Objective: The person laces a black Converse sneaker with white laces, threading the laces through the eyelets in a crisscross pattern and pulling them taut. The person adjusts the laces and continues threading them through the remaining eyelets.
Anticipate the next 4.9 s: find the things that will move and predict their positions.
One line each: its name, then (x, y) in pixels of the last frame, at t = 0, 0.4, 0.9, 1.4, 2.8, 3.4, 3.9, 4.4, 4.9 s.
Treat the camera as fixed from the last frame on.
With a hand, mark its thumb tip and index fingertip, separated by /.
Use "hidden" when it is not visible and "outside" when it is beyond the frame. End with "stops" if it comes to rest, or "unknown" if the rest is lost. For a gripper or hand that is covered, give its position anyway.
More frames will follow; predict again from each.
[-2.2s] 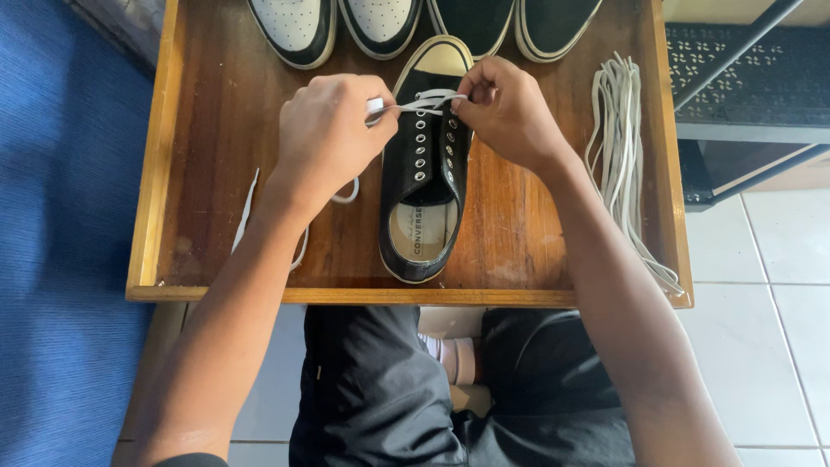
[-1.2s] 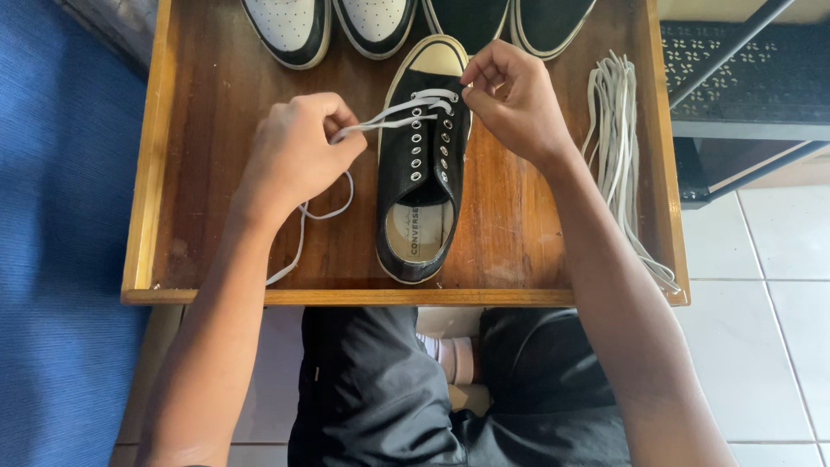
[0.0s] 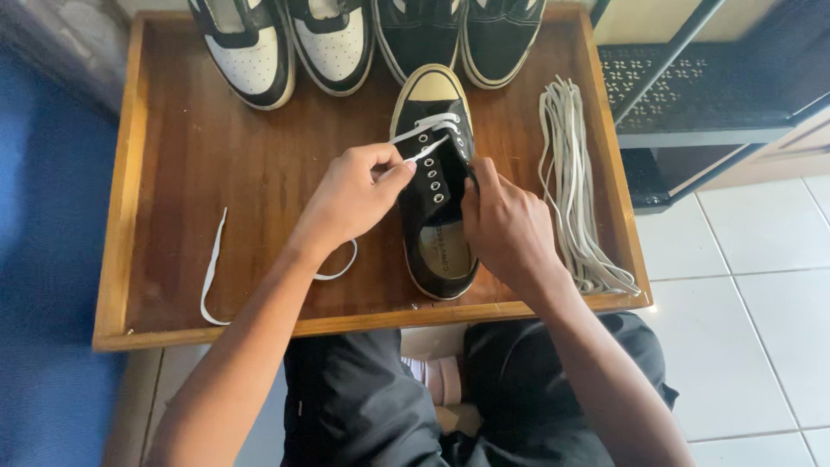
white shoelace: (418, 134) (421, 135) (415, 137) (493, 164) (445, 136) (394, 129) (367, 117) (371, 97) (377, 94)
left hand: (411, 166)/(399, 185) (402, 171)/(391, 184) (410, 185)/(405, 194) (429, 129)/(401, 133) (389, 154)/(380, 148) (360, 133)/(351, 123) (356, 122)/(344, 119) (337, 112)/(333, 109) (361, 108)/(360, 93)
right hand: (468, 183)/(476, 175) (470, 193)/(480, 167) (456, 206)/(478, 144) (575, 199)/(578, 200) (477, 197)/(513, 192) (408, 150)/(406, 112) (375, 125)/(380, 116) (391, 89)/(401, 89) (382, 97)/(380, 82)

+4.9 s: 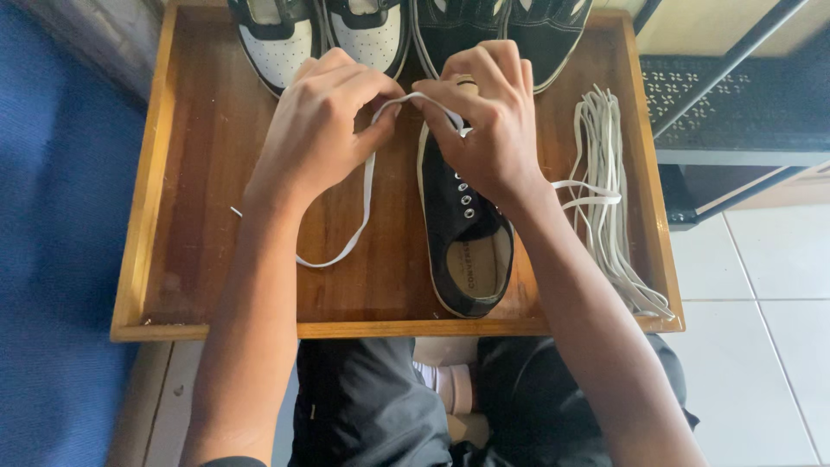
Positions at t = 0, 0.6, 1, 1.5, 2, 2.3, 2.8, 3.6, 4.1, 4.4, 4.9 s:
white shoelace: (412, 97) (454, 64) (433, 108) (461, 72) (493, 136) (498, 116) (492, 117) (455, 101) (456, 101) (460, 105) (464, 123)
left hand: (395, 111)/(395, 96) (413, 103)/(411, 87) (420, 114)/(405, 112) (427, 110)/(411, 131) (414, 98)/(411, 111) (378, 84)/(375, 105) (372, 130)/(372, 138) (432, 107)/(433, 111) (441, 126)/(443, 120) (443, 130)/(443, 125) (447, 134)/(445, 128)
right hand: (418, 100)/(417, 86) (489, 47)/(494, 37) (424, 119)/(432, 101) (480, 73)/(481, 71) (583, 22)/(583, 40) outside/(620, 25) (648, 16)/(652, 4) (465, 175)/(465, 139) (477, 228)/(459, 121) (478, 197)/(479, 139) (471, 180)/(465, 154)

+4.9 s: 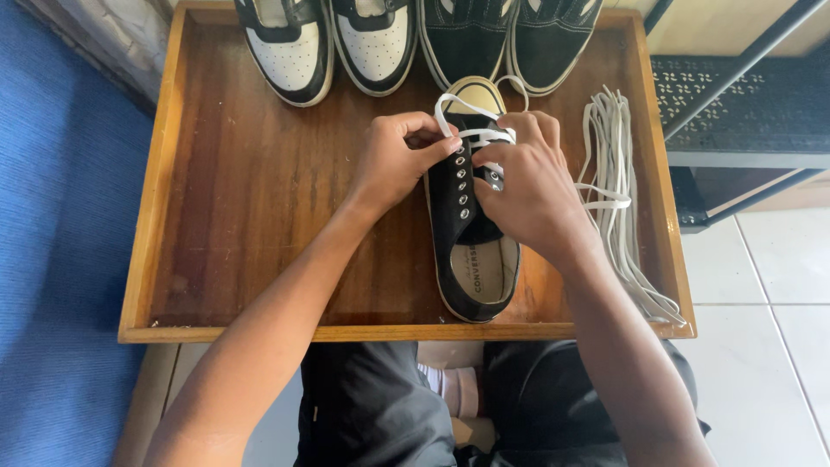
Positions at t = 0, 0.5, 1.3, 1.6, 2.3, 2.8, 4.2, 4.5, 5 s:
left hand: (456, 141)/(454, 136) (454, 147)/(450, 141) (453, 147)/(448, 148) (454, 149)/(448, 148) (461, 142)/(457, 135) (453, 123)/(446, 130) (388, 76)/(397, 95) (391, 71)/(391, 66) (364, 56)/(367, 60)
right hand: (481, 188)/(475, 162) (473, 171)/(472, 144) (465, 164)/(467, 147) (469, 166)/(474, 149) (477, 158)/(479, 150) (532, 102)/(533, 111) (489, 147)/(513, 148) (495, 151)/(520, 145) (508, 149)/(526, 146)

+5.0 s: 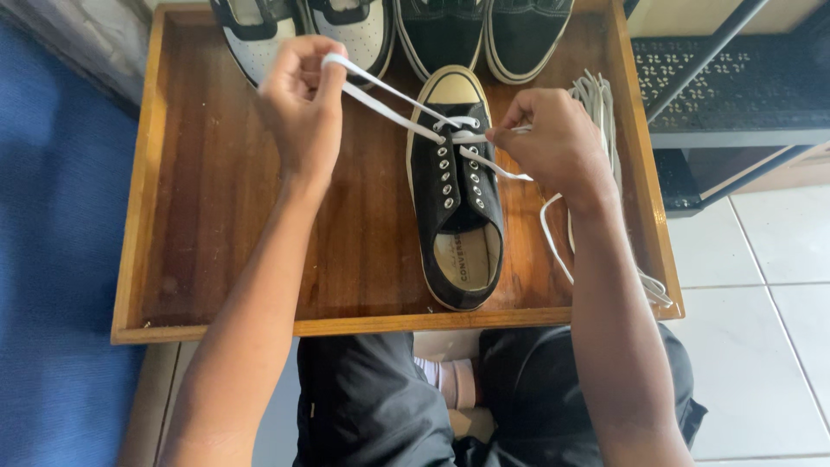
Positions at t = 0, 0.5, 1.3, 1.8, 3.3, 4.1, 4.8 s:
white shoelace: (444, 131) (450, 130) (459, 137) (457, 139) (459, 139) (474, 151) (449, 165)
left hand: (340, 52)/(344, 56) (334, 54)/(334, 97) (405, 103)/(392, 137) (423, 119)/(404, 147) (442, 143)/(431, 136) (456, 167)/(459, 151) (437, 169)/(451, 164)
right hand: (488, 137)/(506, 133) (492, 131)/(508, 133) (536, 56)/(545, 86) (489, 149)/(505, 144) (480, 147)/(488, 136) (505, 172)/(500, 163) (477, 170)/(490, 154)

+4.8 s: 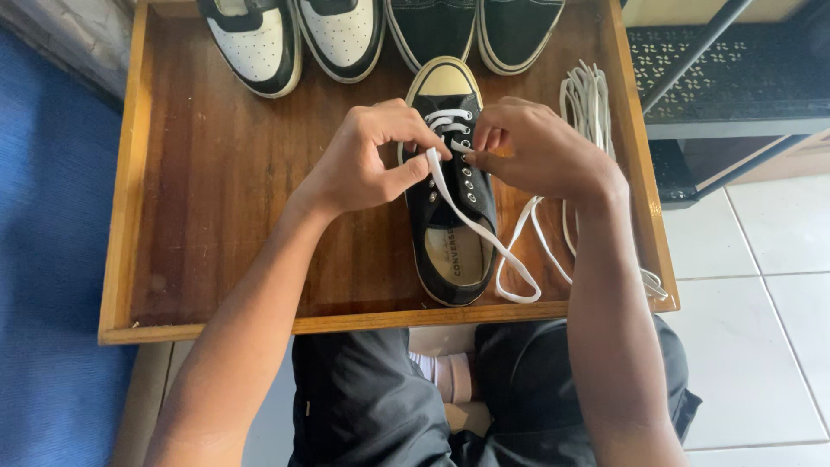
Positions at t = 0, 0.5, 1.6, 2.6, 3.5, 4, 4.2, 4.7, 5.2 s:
black Converse sneaker: (449, 184) (449, 184) (447, 183) (446, 182) (443, 205) stops
white shoelace: (441, 156) (443, 157) (440, 165) (439, 169) (469, 141) (567, 142) (373, 105) (439, 145) (453, 137)
left hand: (429, 160)/(443, 155) (430, 192)/(452, 177) (434, 198)/(451, 175) (440, 209)/(452, 186) (451, 157)/(468, 144) (574, 150)/(601, 145) (566, 139)/(588, 112) (432, 134)/(416, 142) (436, 154)/(426, 148)
right hand: (470, 161)/(483, 144) (465, 170)/(471, 167) (478, 178)/(486, 176) (476, 183)/(490, 179) (510, 152)/(508, 162) (470, 7)/(477, 14) (303, 87)/(320, 61) (447, 143)/(464, 140) (479, 146)/(488, 140)

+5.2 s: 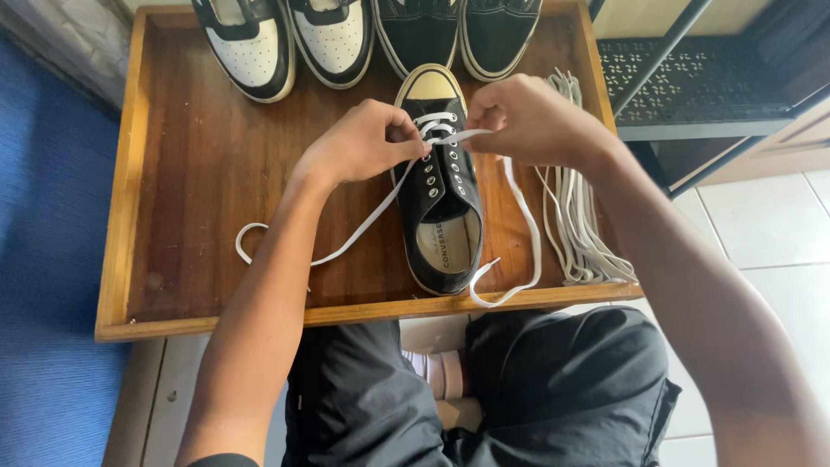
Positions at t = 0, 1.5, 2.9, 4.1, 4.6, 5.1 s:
white shoelace: (441, 137) (431, 132) (392, 122) (396, 106) (387, 87) (437, 129)
left hand: (426, 153)/(416, 149) (374, 170)/(361, 151) (375, 128)/(369, 115) (326, 75)/(339, 104) (361, 100)/(372, 123) (312, 70)/(330, 107)
right hand: (465, 144)/(474, 139) (524, 179)/(515, 138) (402, 136)/(406, 123) (417, 125)/(424, 113) (396, 97)/(391, 55) (488, 17)/(503, 13)

